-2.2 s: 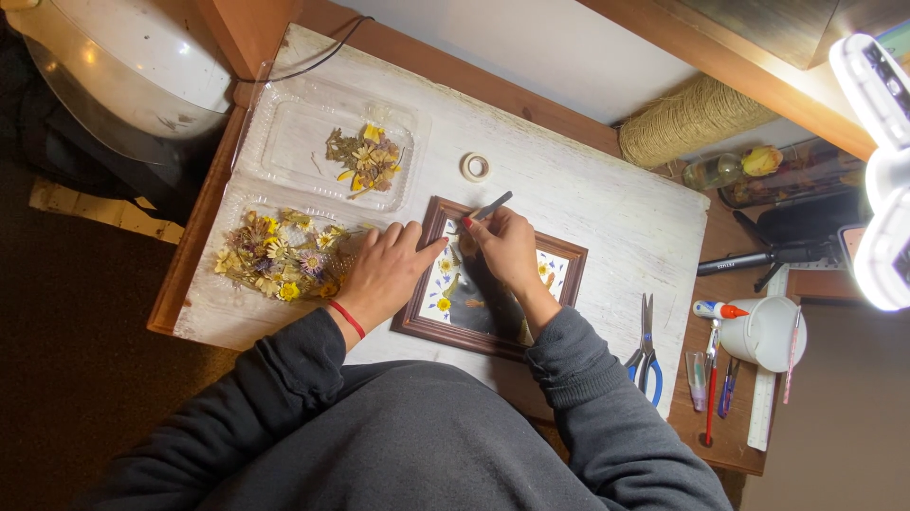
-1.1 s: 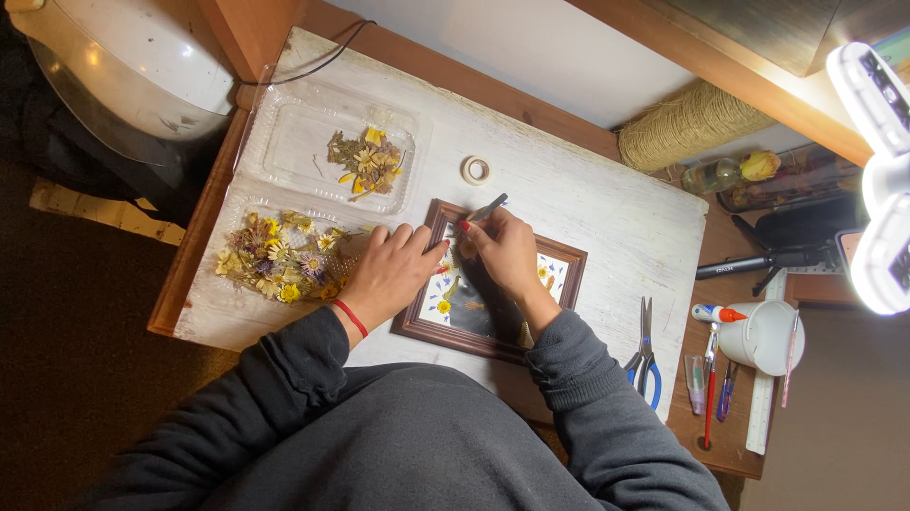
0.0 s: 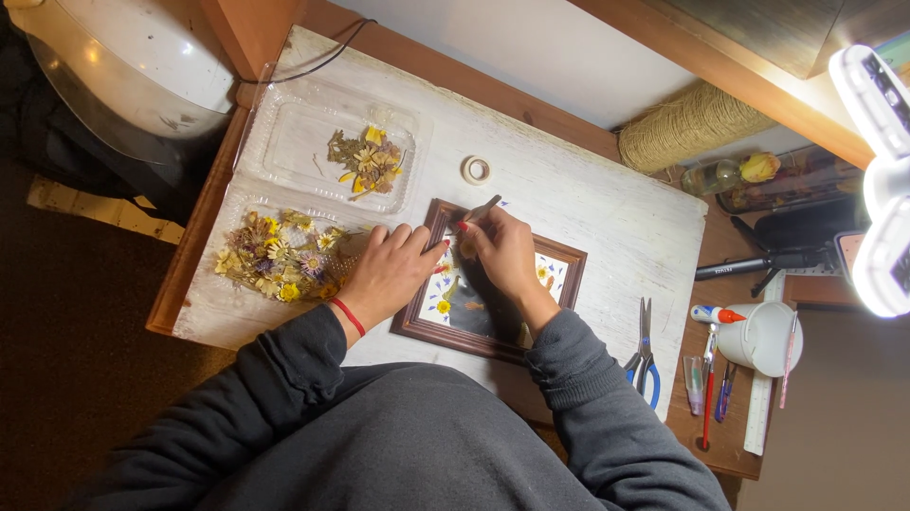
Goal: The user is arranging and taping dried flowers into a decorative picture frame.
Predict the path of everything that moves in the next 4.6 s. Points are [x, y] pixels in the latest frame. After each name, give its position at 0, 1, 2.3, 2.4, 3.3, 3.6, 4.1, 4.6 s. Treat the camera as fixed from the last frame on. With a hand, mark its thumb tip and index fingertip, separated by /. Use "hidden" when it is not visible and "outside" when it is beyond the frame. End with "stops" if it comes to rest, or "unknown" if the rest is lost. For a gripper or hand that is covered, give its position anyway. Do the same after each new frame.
metal tweezers: [476, 214] [510, 204] [534, 194] [541, 197] [478, 308] [491, 292] [510, 249] [509, 250]
left hand: [425, 262]/[444, 241] [431, 274]/[439, 247] [414, 288]/[416, 255] [412, 286]/[415, 252] [441, 256]/[456, 252] [439, 253]/[453, 251] [444, 259]/[456, 259] [444, 262]/[454, 263]
right hand: [466, 225]/[471, 226] [493, 219]/[495, 218] [526, 200]/[529, 197] [528, 204]/[531, 200] [467, 293]/[470, 280] [477, 280]/[487, 275] [493, 260]/[492, 256] [490, 259]/[488, 253]

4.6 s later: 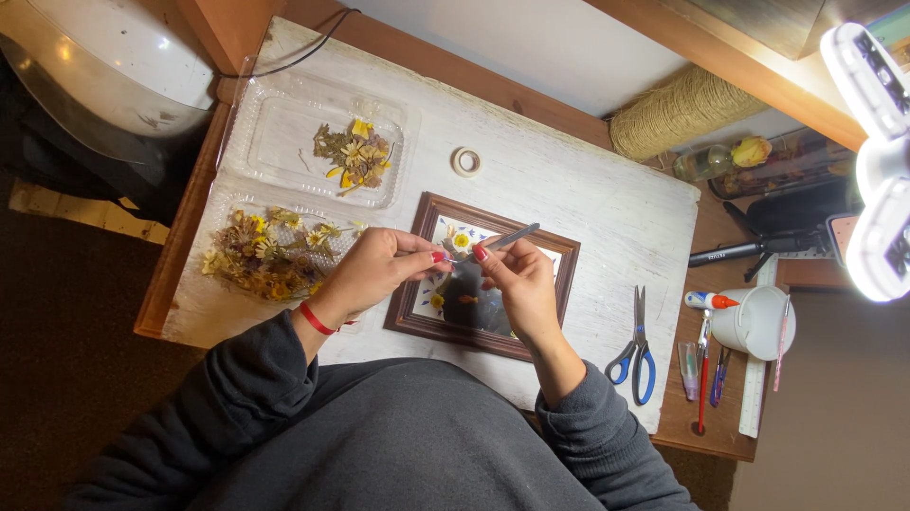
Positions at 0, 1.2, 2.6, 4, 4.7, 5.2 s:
metal tweezers: [500, 243] [489, 242] [486, 244] [445, 247] [485, 223] [540, 176]
left hand: [435, 257]/[445, 258] [424, 245]/[429, 237] [426, 243]/[440, 230] [347, 265]/[347, 234] [346, 265]/[347, 234] [349, 264]/[352, 239]
right hand: [481, 253]/[480, 247] [469, 239]/[475, 238] [466, 240]/[464, 242] [434, 260]/[444, 261] [473, 238]/[459, 236] [543, 186]/[547, 175]

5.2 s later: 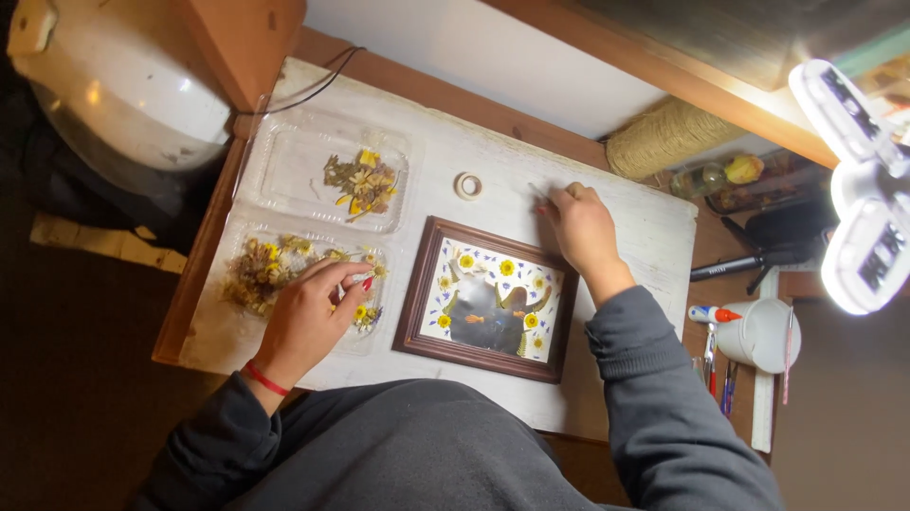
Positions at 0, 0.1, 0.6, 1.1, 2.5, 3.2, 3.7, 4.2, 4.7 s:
small white tape roll: [468, 186] [468, 186] [468, 186] [468, 186] [451, 373] [451, 418] [460, 426] stops
left hand: [364, 292]/[366, 268] [362, 290]/[368, 266] [370, 289]/[378, 268] [381, 310]/[388, 290] [445, 391]/[460, 347] [448, 468]/[464, 447] [451, 467]/[465, 455] [452, 454]/[460, 447] [468, 459]/[468, 432]
right hand: [547, 210]/[551, 198] [544, 213]/[550, 198] [497, 193]/[500, 169] [521, 204]/[526, 188] [477, 390]/[472, 379] [486, 441]/[483, 411] [490, 442]/[488, 434] [493, 433]/[492, 429] [498, 429]/[500, 424]

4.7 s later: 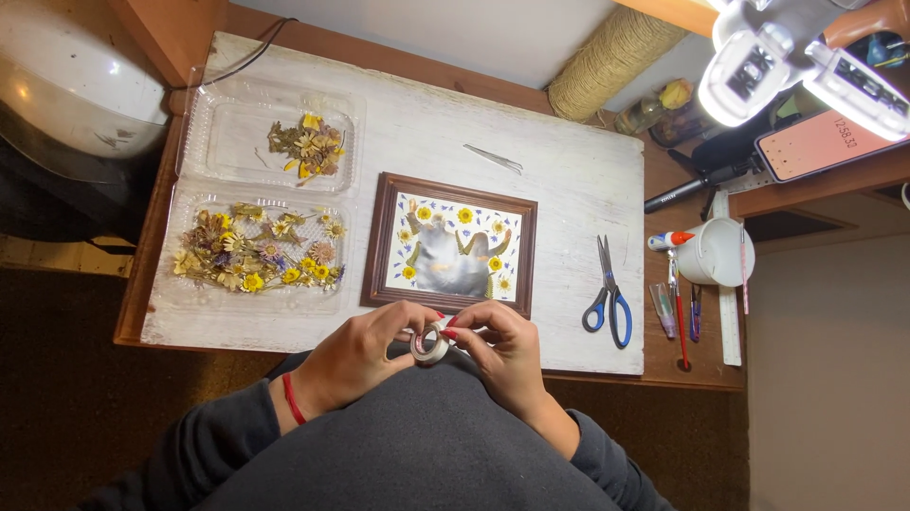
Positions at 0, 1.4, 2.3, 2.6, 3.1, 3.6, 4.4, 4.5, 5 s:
blue and black scissors: [609, 290] [609, 290] [609, 290] [609, 290] [603, 285] [608, 293] [544, 341] [530, 333] [521, 329]
left hand: [425, 361]/[420, 332] [428, 369]/[426, 313] [430, 360]/[442, 313] [431, 356]/[441, 312] [433, 360]/[439, 309] [432, 361]/[438, 306] [431, 359]/[438, 307] [431, 364]/[437, 310] [429, 370]/[438, 317]
right hand: [452, 330]/[454, 324] [567, 299]/[576, 285] [450, 325]/[447, 319] [448, 325]/[448, 319] [585, 297]/[604, 280] [596, 321]/[634, 300] [565, 376]/[548, 323] [556, 370]/[537, 320] [547, 361]/[522, 320]

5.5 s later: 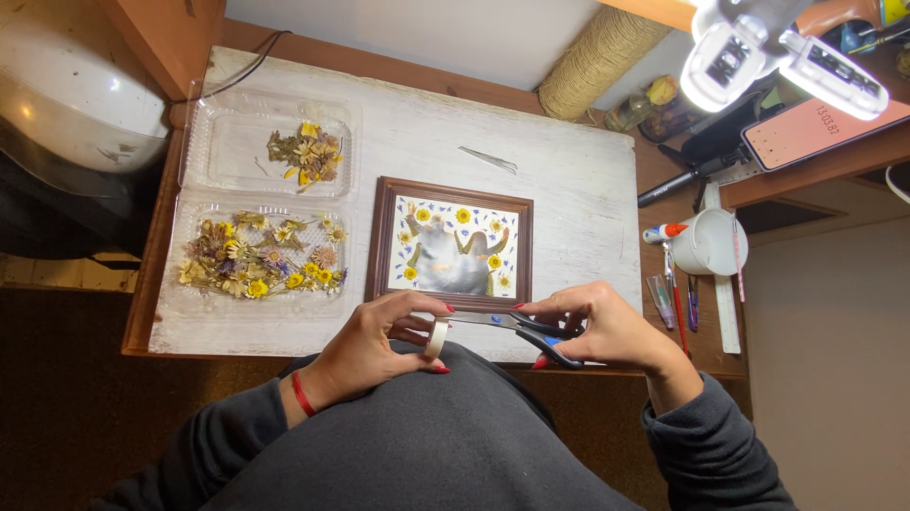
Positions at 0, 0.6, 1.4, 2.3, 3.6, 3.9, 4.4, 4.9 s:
small white tape roll: [437, 338] [436, 341] [440, 325] [397, 153] [395, 143] stops
blue and black scissors: [518, 325] [518, 328] [513, 329] [634, 291] [648, 286] stops
left hand: [440, 367]/[448, 316] [438, 367]/[449, 317] [441, 360]/[454, 277] [406, 169]/[417, 99] [435, 228]/[470, 199] [432, 262]/[466, 228] [435, 279]/[465, 239] [432, 277]/[464, 238]
right hand: [547, 346]/[519, 308] [544, 354]/[519, 312] [547, 373]/[508, 312] [608, 315]/[649, 297] [510, 232]/[490, 223] [486, 248]/[464, 235] [484, 254]/[462, 245] [483, 256]/[462, 245]

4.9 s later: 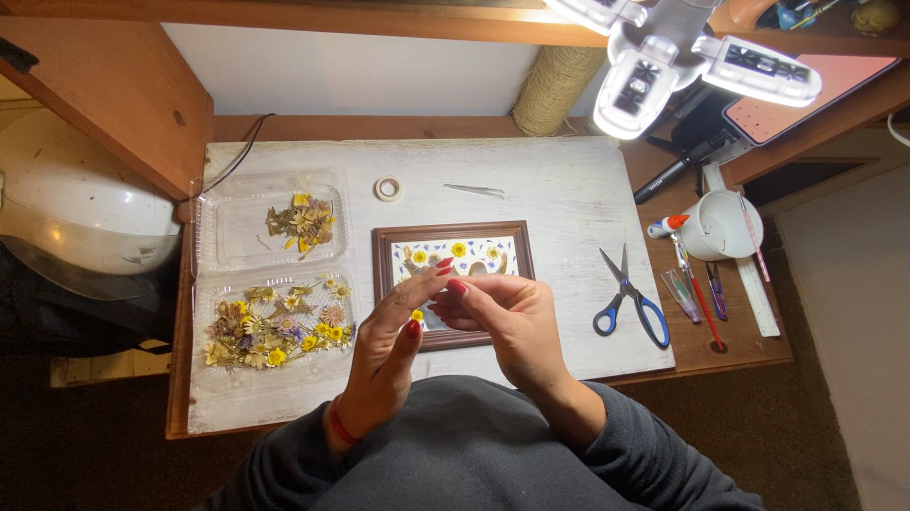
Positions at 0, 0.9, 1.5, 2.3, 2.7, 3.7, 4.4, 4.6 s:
metal tweezers: [475, 190] [475, 190] [475, 190] [449, 176] [444, 165] [383, 201] [391, 197] [382, 202]
left hand: [416, 320]/[444, 277] [397, 288]/[439, 263] [374, 276]/[396, 251] [323, 271]/[332, 243] [332, 272]/[335, 247] [327, 274]/[331, 250] [326, 275]/[330, 252] [360, 281]/[349, 249]
right hand: [467, 288]/[448, 280] [509, 275]/[497, 271] [586, 262]/[582, 253] [479, 192]/[479, 177] [474, 180]/[478, 178] [392, 221]/[400, 217] [400, 213]/[402, 212] [397, 222]/[396, 215]

